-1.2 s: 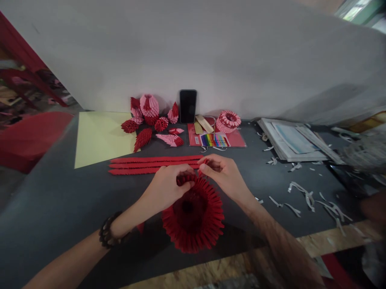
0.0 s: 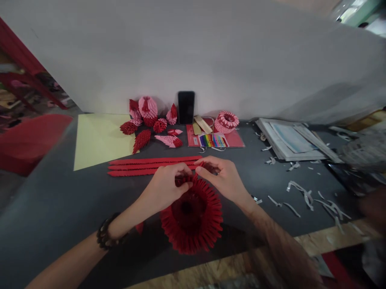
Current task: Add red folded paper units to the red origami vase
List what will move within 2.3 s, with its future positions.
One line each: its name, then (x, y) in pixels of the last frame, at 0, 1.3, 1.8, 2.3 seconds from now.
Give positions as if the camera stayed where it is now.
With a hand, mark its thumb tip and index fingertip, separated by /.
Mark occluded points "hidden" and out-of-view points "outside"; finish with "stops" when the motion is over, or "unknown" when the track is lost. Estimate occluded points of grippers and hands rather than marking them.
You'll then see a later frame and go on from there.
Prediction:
small stack of red folded paper units: (209, 168) hidden (245, 184) hidden
left hand: (192, 183)/(194, 179) (191, 180)/(194, 179) (169, 192)/(172, 174) (173, 201)/(170, 181)
right hand: (197, 168)/(195, 166) (197, 176)/(194, 177) (227, 184)/(221, 172) (222, 217)/(221, 194)

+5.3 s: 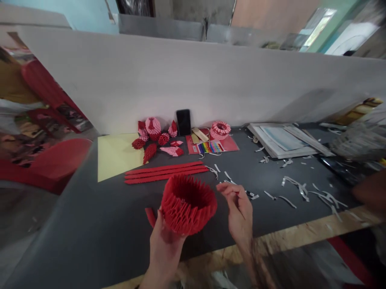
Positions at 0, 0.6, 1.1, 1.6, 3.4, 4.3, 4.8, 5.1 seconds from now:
red origami vase: (188, 205) (186, 205) (187, 211) (184, 211) (186, 205) (184, 205) stops
left hand: (161, 211)/(167, 203) (170, 208)/(166, 195) unknown
right hand: (229, 191)/(224, 194) (223, 193)/(215, 188) (218, 208)/(215, 202) (207, 223)/(206, 210) unknown

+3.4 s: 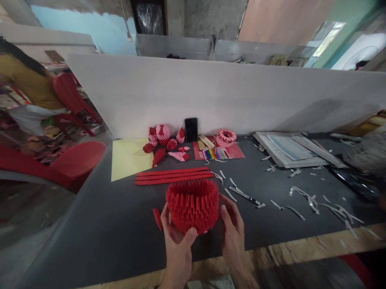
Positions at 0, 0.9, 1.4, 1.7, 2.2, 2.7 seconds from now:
left hand: (194, 225)/(169, 204) (198, 227)/(169, 204) (198, 225)/(168, 202) (197, 225)/(167, 203) (185, 216)/(172, 201) (190, 219)/(165, 200)

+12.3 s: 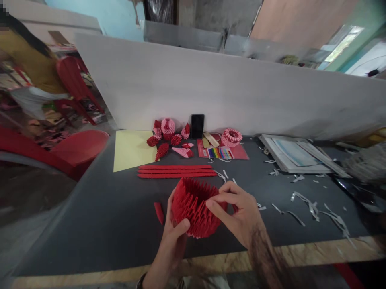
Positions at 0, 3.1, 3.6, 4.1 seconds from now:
red origami vase: (197, 208) (188, 208) (192, 204) (185, 201)
small stack of red folded paper units: (234, 208) (227, 206) (224, 205) (223, 204)
left hand: (188, 220)/(174, 192) (200, 231)/(182, 208) (165, 213)/(164, 196) (164, 207)/(167, 195)
right hand: (208, 200)/(208, 206) (205, 200)/(200, 201) (207, 219)/(203, 203) (211, 206)/(214, 186)

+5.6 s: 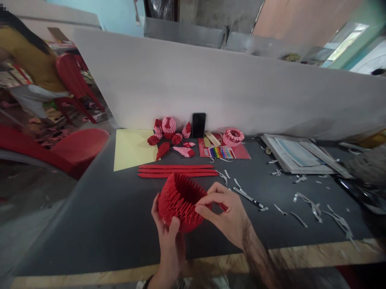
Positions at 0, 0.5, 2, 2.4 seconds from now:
small stack of red folded paper units: (223, 206) (221, 205) (230, 213) (227, 212)
left hand: (175, 213)/(158, 196) (182, 217)/(160, 197) (172, 211)/(162, 193) (179, 219)/(163, 195)
right hand: (195, 206)/(195, 206) (195, 205)/(192, 202) (202, 211)/(200, 212) (201, 207)/(200, 210)

